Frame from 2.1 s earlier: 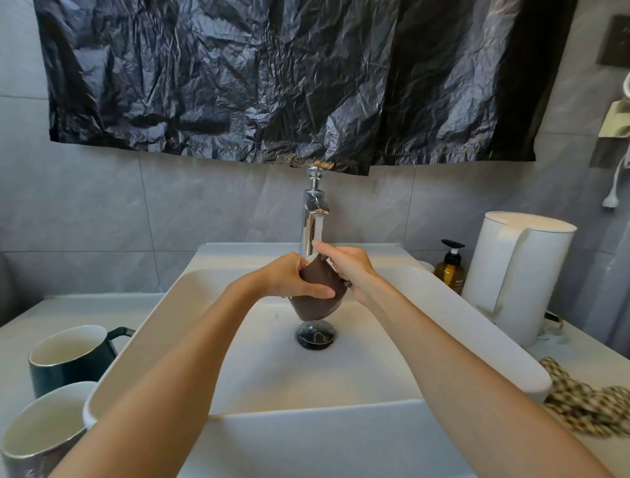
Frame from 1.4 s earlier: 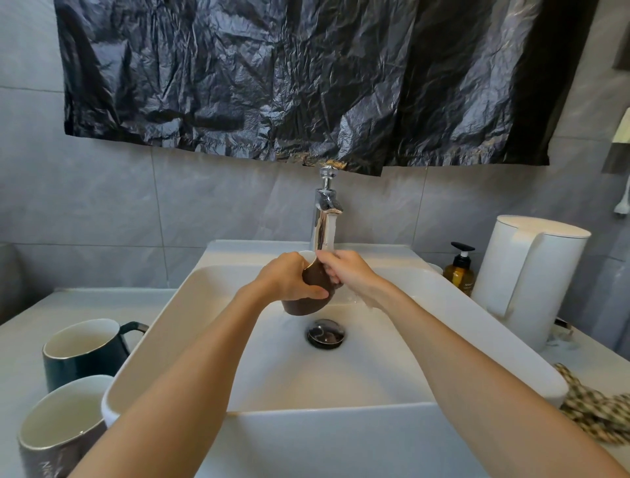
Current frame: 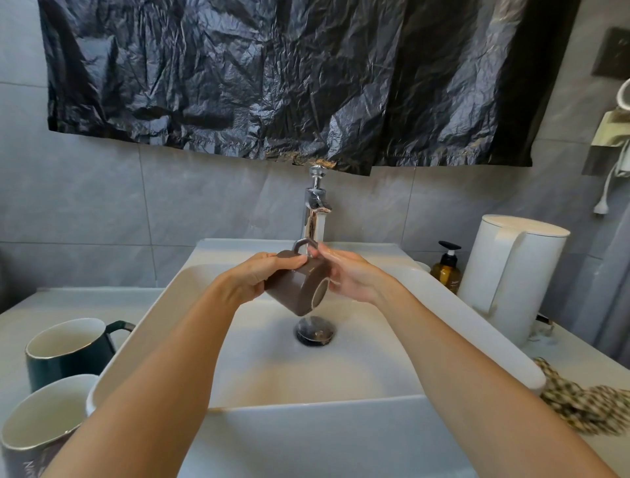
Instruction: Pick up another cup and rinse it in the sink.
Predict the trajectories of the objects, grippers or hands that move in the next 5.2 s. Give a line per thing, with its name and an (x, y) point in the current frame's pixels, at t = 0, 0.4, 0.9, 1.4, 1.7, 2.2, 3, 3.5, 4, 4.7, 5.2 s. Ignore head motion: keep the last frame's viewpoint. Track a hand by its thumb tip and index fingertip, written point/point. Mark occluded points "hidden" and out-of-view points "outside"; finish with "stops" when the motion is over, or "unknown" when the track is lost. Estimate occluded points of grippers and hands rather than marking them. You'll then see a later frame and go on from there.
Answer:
brown mug with white interior: (298, 284) (299, 286) (292, 269) (298, 271) (304, 270) (291, 259) (292, 263) (304, 268) (314, 284) (346, 282) (329, 272)
left hand: (312, 261)/(305, 267) (312, 266)/(309, 272) (299, 242)/(295, 254) (304, 246)/(302, 258) (307, 245)/(307, 257) (293, 235)/(295, 248) (296, 239)/(293, 251) (309, 242)/(306, 254) (331, 264)/(319, 272) (358, 272)/(349, 263) (311, 243)/(317, 276)
right hand: (313, 248)/(305, 254) (309, 254)/(308, 258) (321, 250)/(312, 241) (328, 257)/(317, 245) (330, 254)/(316, 251) (314, 269)/(307, 255) (323, 262)/(308, 267) (330, 177)/(320, 155) (350, 210)/(335, 194) (355, 247)/(354, 266) (329, 294)/(345, 288)

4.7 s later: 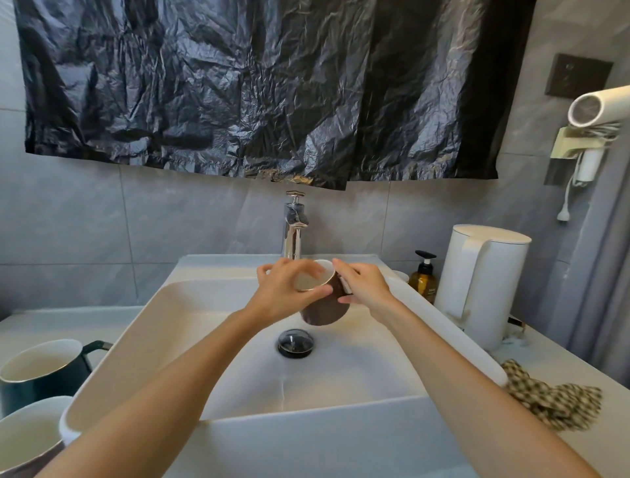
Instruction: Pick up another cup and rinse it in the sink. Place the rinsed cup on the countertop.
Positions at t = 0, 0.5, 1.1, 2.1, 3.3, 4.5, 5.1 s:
brown mug with white interior: (323, 294) (307, 284) (297, 285) (172, 270) outside outside outside
brown mug with white interior: (30, 439) (30, 439) (30, 439) (30, 439) (30, 439) (19, 469) (10, 464)
left hand: (333, 283)/(325, 275) (289, 257)/(296, 289) (308, 279)/(297, 272) (141, 234)/(149, 251) outside outside outside
right hand: (331, 259)/(331, 278) (307, 306)/(322, 299) (307, 311)/(318, 302) (209, 236)/(202, 252) outside outside outside

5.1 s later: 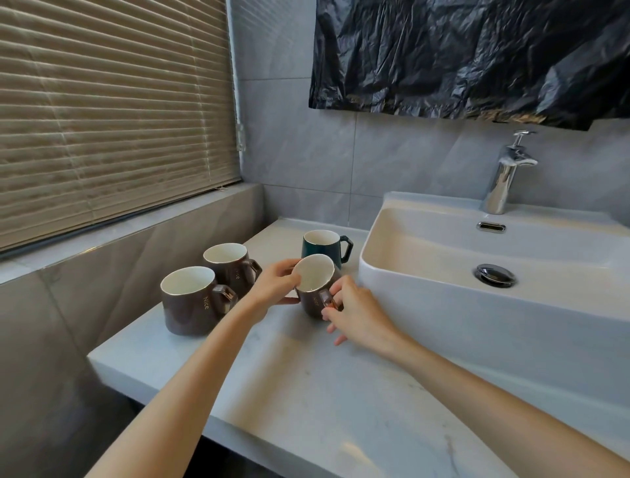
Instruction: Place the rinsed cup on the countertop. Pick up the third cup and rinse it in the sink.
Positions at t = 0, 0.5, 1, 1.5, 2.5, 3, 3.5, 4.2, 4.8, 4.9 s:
brown mug with white interior: (316, 285) (302, 256) (413, 190) (488, 221) (508, 217) (502, 210) (510, 208) (503, 212) (496, 214) (493, 215)
left hand: (295, 279)/(308, 262) (282, 248)/(292, 242) (375, 162)/(384, 177) (464, 200)/(463, 215) (519, 193)/(502, 213) (506, 186)/(493, 204) (510, 183)/(497, 200) (503, 190)/(492, 200) (504, 195)/(485, 190) (505, 194)/(485, 190)
right hand: (327, 307)/(330, 295) (316, 250)/(311, 251) (441, 183)/(447, 195) (542, 256)/(529, 246) (576, 214)/(571, 206) (521, 135)/(522, 120) (522, 124)/(517, 123) (557, 167)/(546, 167) (505, 229)/(501, 230) (499, 236)/(496, 236)

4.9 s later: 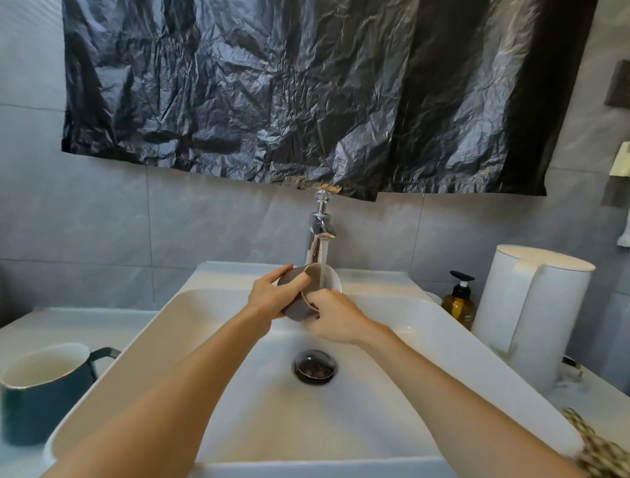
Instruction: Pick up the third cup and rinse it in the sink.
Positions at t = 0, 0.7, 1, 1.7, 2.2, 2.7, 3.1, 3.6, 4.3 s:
right hand: (312, 319)/(308, 320) (285, 301)/(289, 301) (309, 322)/(304, 317) (311, 309)/(316, 305) (305, 315)/(302, 299) (292, 305)/(297, 297) (291, 308)/(297, 305) (302, 316)/(304, 301) (301, 319)/(305, 309)

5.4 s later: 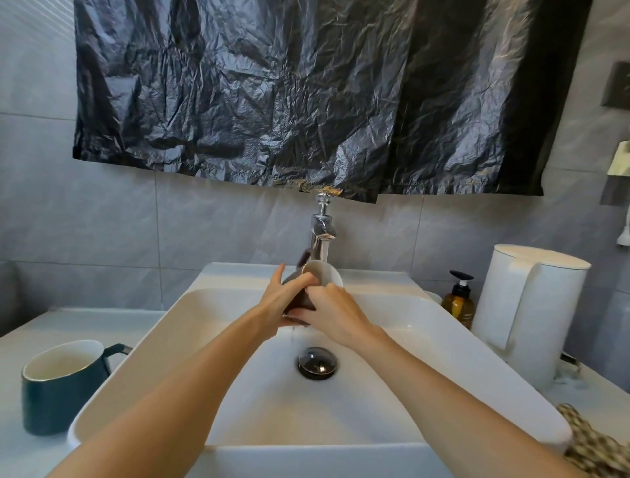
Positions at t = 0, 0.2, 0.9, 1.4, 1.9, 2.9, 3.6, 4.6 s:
brown mug with white interior: (311, 286) (306, 299) (313, 295) (329, 295) (324, 288) (330, 309) (320, 300) (306, 293)
left hand: (315, 280)/(291, 264) (312, 277)/(303, 272) (296, 263)/(309, 287) (320, 278)/(330, 318) (303, 267)/(305, 284) (330, 288)/(325, 305) (316, 275)/(309, 293) (293, 268)/(293, 284)
right hand: (292, 311)/(296, 300) (308, 328)/(312, 311) (297, 301)/(301, 285) (333, 268)/(326, 279) (342, 272)/(340, 296) (332, 274)/(329, 283) (329, 268)/(318, 268) (324, 278)/(319, 266)

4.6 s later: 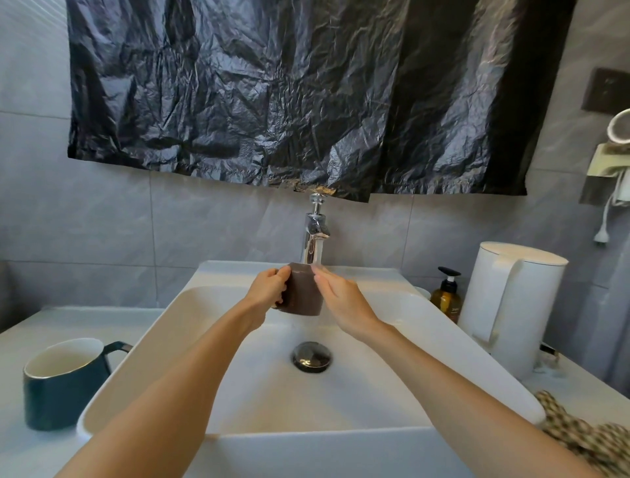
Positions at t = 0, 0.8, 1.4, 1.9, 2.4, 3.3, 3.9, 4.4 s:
brown mug with white interior: (301, 290) (315, 296) (315, 279) (307, 280) (314, 293) (312, 284) (311, 281) (315, 291)
left hand: (288, 266)/(288, 281) (299, 270)/(292, 284) (287, 271)/(288, 278) (286, 268)/(283, 282) (289, 272)/(287, 286) (298, 279)/(297, 264) (294, 283)/(295, 261) (309, 278)/(305, 260)
right hand: (318, 275)/(313, 264) (317, 273)/(315, 265) (301, 277)/(325, 247) (305, 258)/(311, 252) (308, 259)/(310, 271) (303, 258)/(316, 259) (319, 245)/(301, 266) (325, 248)/(313, 266)

